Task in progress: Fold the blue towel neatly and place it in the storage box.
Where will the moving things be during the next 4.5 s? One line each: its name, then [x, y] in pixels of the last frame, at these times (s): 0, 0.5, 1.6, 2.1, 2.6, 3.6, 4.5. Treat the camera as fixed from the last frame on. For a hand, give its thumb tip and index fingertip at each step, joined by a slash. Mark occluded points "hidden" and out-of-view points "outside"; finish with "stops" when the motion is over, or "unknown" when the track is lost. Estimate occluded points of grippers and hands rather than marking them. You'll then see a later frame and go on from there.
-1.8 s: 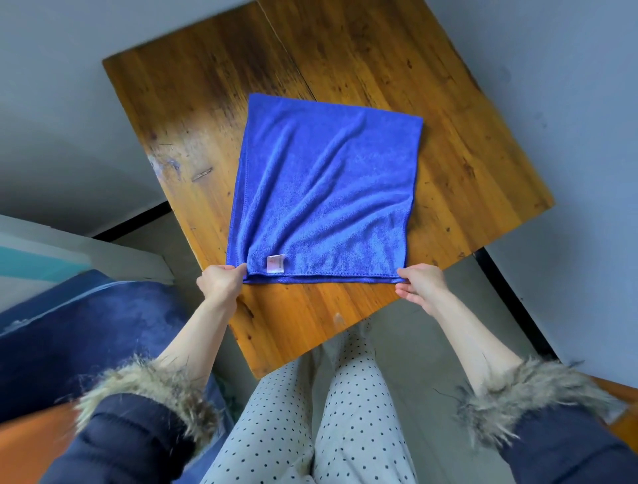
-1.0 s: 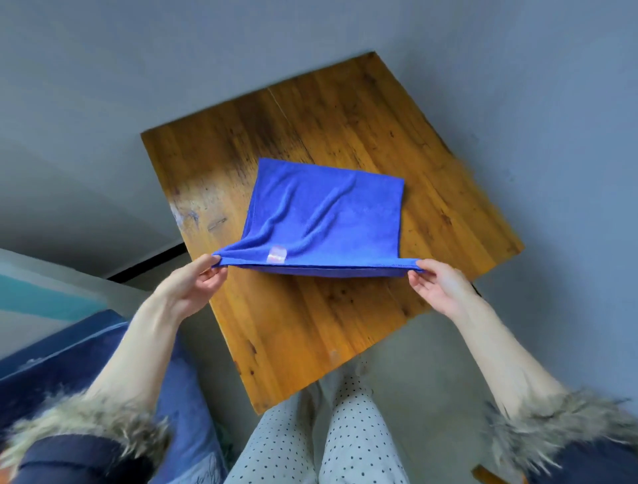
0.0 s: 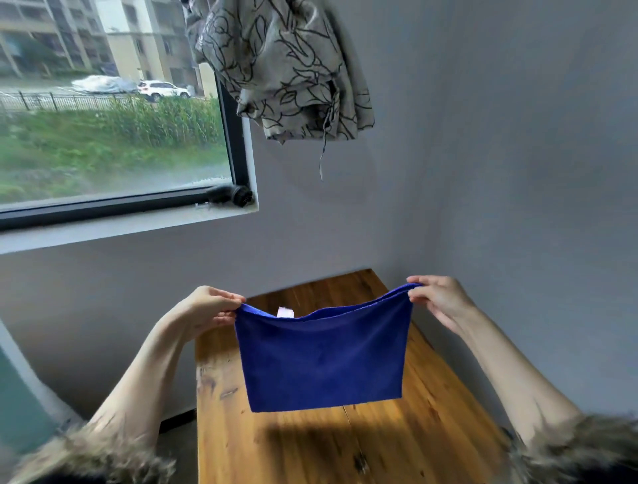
blue towel: [325, 359] [326, 325] [313, 318] [316, 324] [288, 282] [310, 444] [307, 422]
left hand: [239, 305]/[245, 303] [231, 282]/[240, 284] [224, 268]/[223, 271] [211, 277]/[217, 274] [206, 250]/[209, 251] [229, 462]/[231, 464] [238, 398]/[242, 399]
right hand: [411, 298]/[405, 283] [418, 274]/[419, 274] [416, 258]/[414, 258] [402, 247]/[401, 248] [375, 232]/[371, 230] [398, 423]/[390, 425] [367, 374]/[363, 373]

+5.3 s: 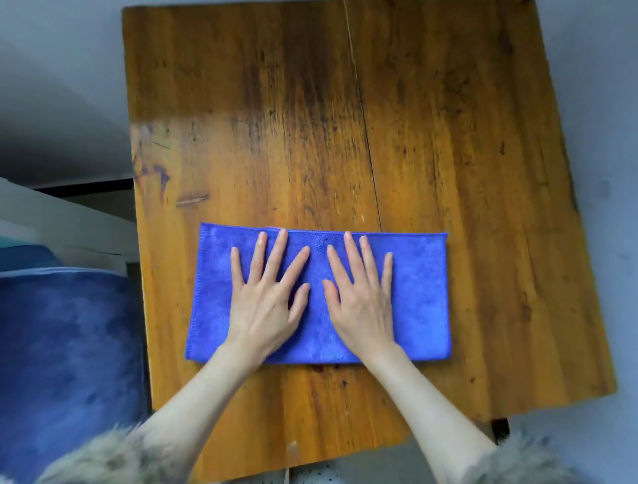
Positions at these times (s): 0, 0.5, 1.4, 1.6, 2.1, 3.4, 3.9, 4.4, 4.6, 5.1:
blue towel: [319, 297] [319, 297] [332, 267] [329, 262] [317, 247] [386, 250] [380, 244] [385, 249] stops
left hand: [302, 286]/[301, 251] [266, 288]/[260, 249] [216, 261]/[201, 262] [207, 253]/[201, 264] [205, 220]/[204, 214] [431, 256]/[433, 243] [383, 269]/[379, 231] [398, 237]/[397, 198] [390, 234]/[384, 197] [379, 267]/[380, 233]
right hand: [327, 281]/[331, 249] [385, 271]/[393, 238] [313, 296]/[318, 258] [308, 288]/[313, 249] [311, 266]/[312, 226] [440, 279]/[426, 289] [437, 245]/[434, 235] [444, 253]/[447, 242] [422, 235]/[434, 203] [400, 267]/[408, 235]

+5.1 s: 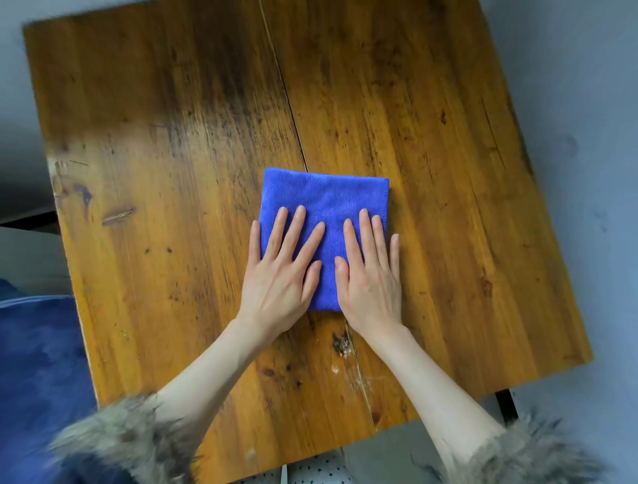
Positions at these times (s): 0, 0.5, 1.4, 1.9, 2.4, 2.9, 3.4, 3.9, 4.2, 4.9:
blue towel: [323, 242] [323, 241] [194, 362] outside outside outside outside outside stops
left hand: [318, 259]/[318, 223] [271, 241]/[256, 215] [131, 394]/[130, 358] outside outside outside outside outside outside outside
right hand: [341, 256]/[349, 222] [376, 240]/[396, 221] [246, 341]/[240, 313] outside outside outside outside outside outside outside

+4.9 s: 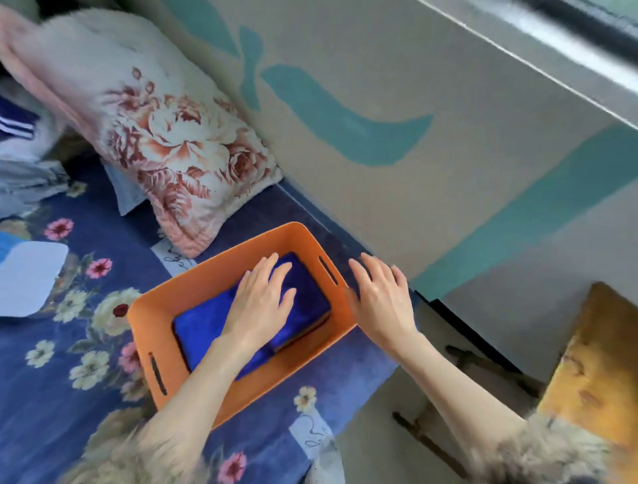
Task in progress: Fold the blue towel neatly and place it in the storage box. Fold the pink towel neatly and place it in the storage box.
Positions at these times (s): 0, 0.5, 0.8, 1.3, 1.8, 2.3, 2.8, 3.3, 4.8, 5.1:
left hand: [292, 287]/[287, 258] outside/[626, 462] unknown
right hand: [350, 291]/[355, 264] outside unknown

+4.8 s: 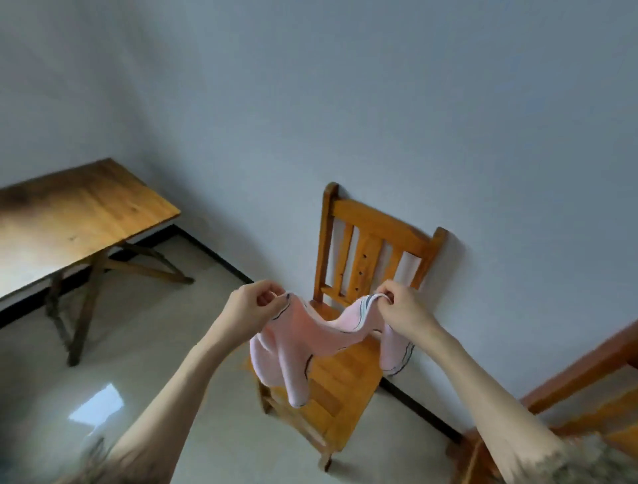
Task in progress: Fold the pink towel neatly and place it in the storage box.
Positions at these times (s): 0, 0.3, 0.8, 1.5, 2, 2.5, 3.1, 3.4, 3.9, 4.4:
pink towel with striped border: [327, 337] [141, 344] outside [19, 221] [31, 211] [49, 209] [56, 222] [53, 221] stops
left hand: [289, 297]/[287, 302] [83, 289]/[78, 295] outside outside outside outside outside outside outside outside
right hand: [380, 294]/[373, 300] [203, 254]/[197, 263] [32, 198]/[35, 204] [66, 163]/[73, 167] [80, 163]/[89, 166] [87, 168]/[92, 170] [25, 236]/[33, 220] [16, 246]/[28, 225] stops

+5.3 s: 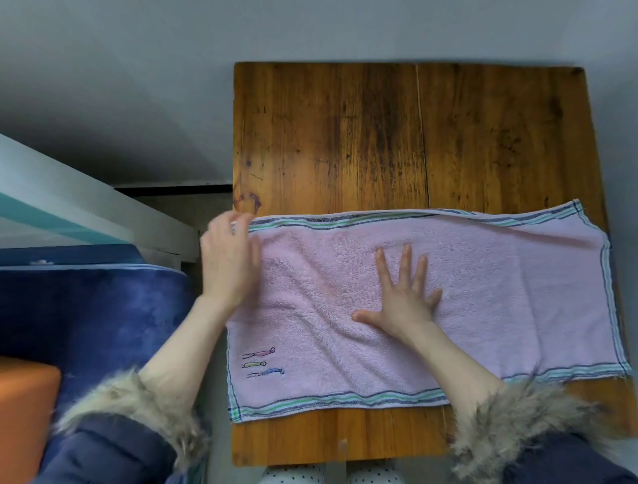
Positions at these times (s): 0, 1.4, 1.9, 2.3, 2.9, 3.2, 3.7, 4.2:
pink towel with striped border: [421, 307] [421, 307] [439, 305] [447, 306] [410, 307] [416, 306] [476, 302] [440, 315]
left hand: [251, 240]/[247, 217] [465, 313]/[458, 281] [468, 315]/[457, 281] [505, 320]/[498, 311] [514, 313]/[503, 325] [516, 314]/[503, 317] [566, 331]/[566, 344] [439, 350]/[435, 365]
right hand: [349, 315]/[381, 250] [541, 319]/[552, 290] [595, 331]/[625, 323] [582, 309]/[591, 327] [580, 212]/[573, 225] [603, 219]/[599, 225] outside [538, 179]/[537, 192]

